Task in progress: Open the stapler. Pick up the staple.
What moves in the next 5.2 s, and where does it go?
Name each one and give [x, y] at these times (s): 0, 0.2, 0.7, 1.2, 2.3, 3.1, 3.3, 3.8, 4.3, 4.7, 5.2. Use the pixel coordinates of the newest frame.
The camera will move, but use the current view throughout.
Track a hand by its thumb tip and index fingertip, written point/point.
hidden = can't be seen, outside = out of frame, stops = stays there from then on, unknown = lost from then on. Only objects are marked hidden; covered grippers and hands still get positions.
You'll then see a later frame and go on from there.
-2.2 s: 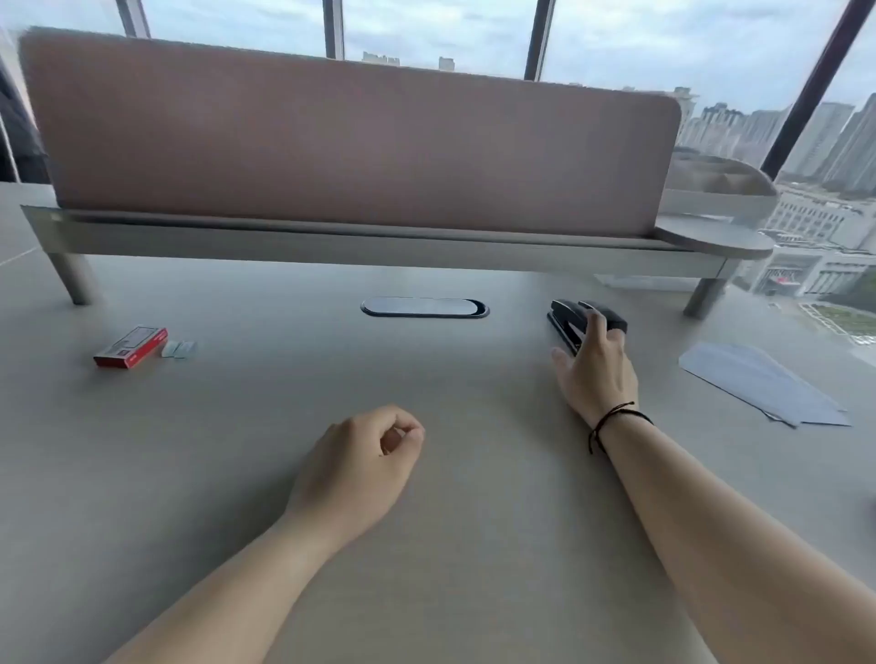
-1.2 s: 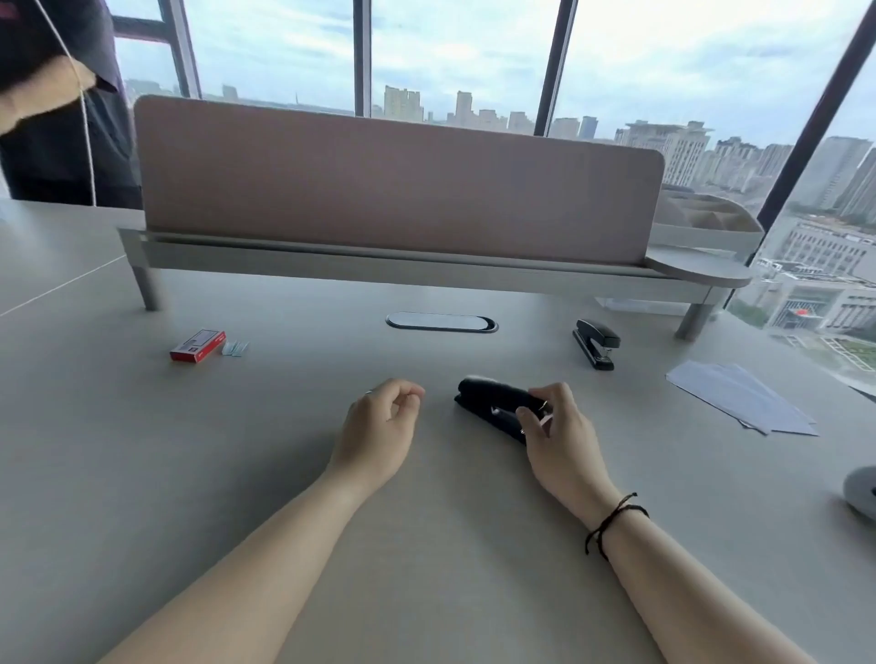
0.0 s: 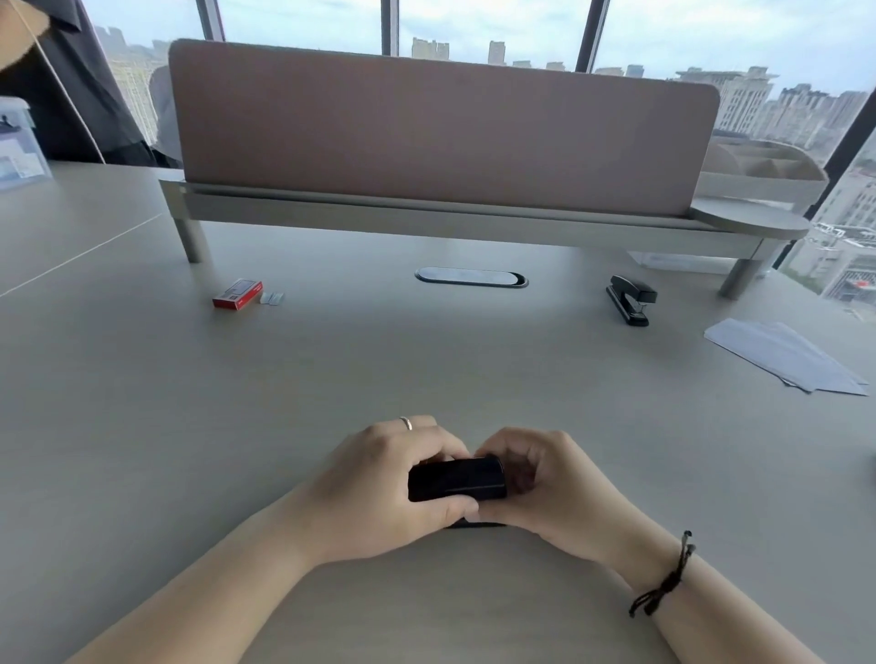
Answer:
black stapler: [452, 487] [453, 488] [444, 482] [415, 484] [412, 505] stops
silver strip of staples: [276, 298] [276, 298] [276, 298] [276, 298] [276, 298] [276, 298] [276, 298] [280, 308] [373, 353] [472, 390] [454, 414]
left hand: [474, 505]/[471, 466] [475, 508]/[474, 477] [458, 454]/[457, 429] [370, 451]/[379, 416] [358, 405]/[345, 426] [232, 327]/[240, 336] [229, 326]/[242, 332] [227, 319]/[248, 332] [326, 360]/[321, 365] [471, 432]/[455, 402] [454, 420]/[449, 411]
right hand: [464, 512]/[474, 475] [465, 519]/[491, 488] [477, 517]/[505, 495] [488, 515]/[511, 493] [471, 438]/[495, 450] [265, 317]/[288, 287] [266, 308]/[288, 287] [272, 311]/[283, 306] [378, 358]/[371, 356] [483, 392]/[452, 395] [469, 423]/[440, 422]

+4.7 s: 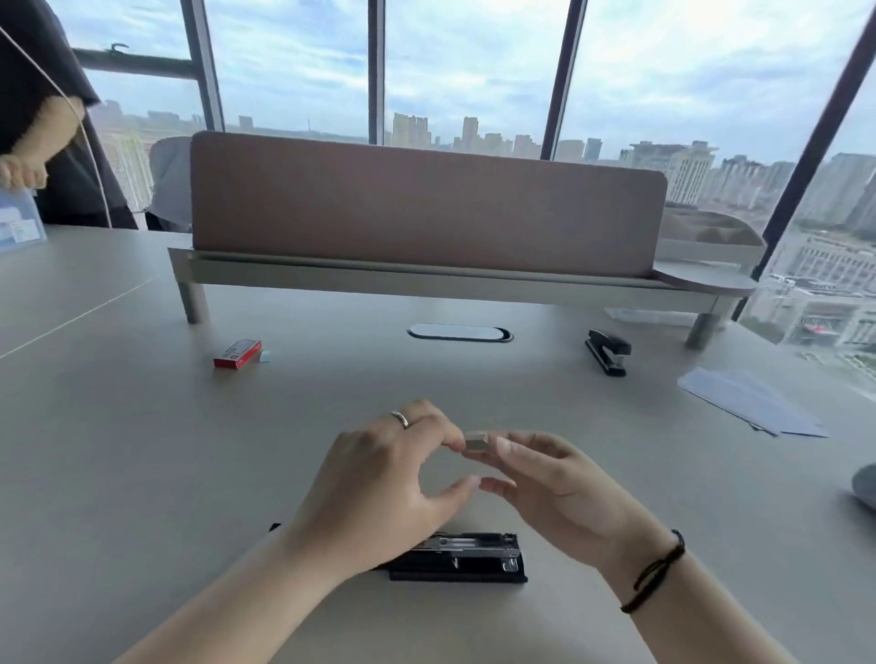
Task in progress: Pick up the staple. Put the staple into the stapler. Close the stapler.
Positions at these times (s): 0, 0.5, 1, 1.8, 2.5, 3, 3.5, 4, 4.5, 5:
black stapler: [418, 559] [418, 559] [418, 559] [413, 562] [413, 565] [415, 566] [418, 567] [415, 561] [392, 546] [422, 532]
silver strip of staples: [475, 442] [459, 464] [457, 507] [450, 537] [448, 539] [455, 539] [483, 534] stops
left hand: [477, 481]/[461, 453] [460, 471]/[454, 462] [455, 522]/[464, 514] [451, 547]/[446, 536] [440, 551]/[425, 537] [441, 561]/[436, 543] [451, 555]/[467, 544] [445, 555]/[449, 525] [363, 575]/[363, 540] [446, 527]/[466, 461]
right hand: [487, 443]/[456, 447] [474, 473]/[444, 473] [474, 510]/[470, 492] [462, 548]/[465, 535] [465, 551]/[468, 538] [482, 571]/[487, 538] [466, 571]/[479, 546] [467, 569]/[484, 546] stops

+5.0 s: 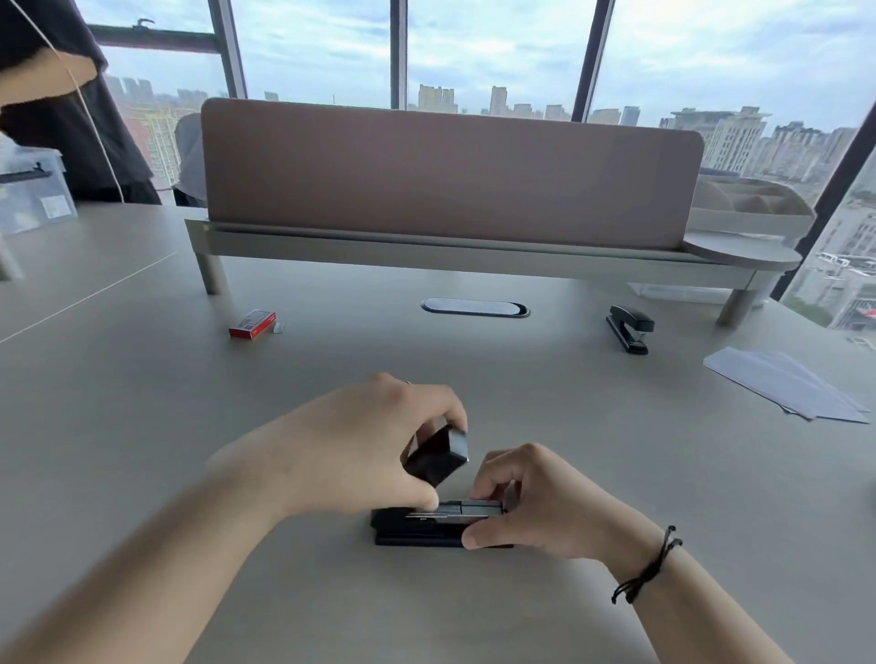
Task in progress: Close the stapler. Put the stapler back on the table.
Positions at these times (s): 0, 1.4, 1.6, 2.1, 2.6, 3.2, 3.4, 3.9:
black stapler: [431, 504] [453, 510] [448, 512] [434, 485] [454, 480] [550, 396] [575, 363] [594, 325]
left hand: [441, 497]/[464, 432] [463, 528]/[466, 498] [460, 528]/[469, 493] [415, 486]/[441, 448] [452, 537]/[467, 430] [550, 436]/[543, 363] [577, 398]/[569, 340] [590, 344]/[587, 304]
right hand: [463, 541]/[485, 523] [481, 499]/[490, 494] [479, 517]/[468, 482] [481, 551]/[452, 481] [468, 548]/[457, 440] [559, 434]/[552, 369] [582, 396]/[580, 345] [607, 351]/[613, 324]

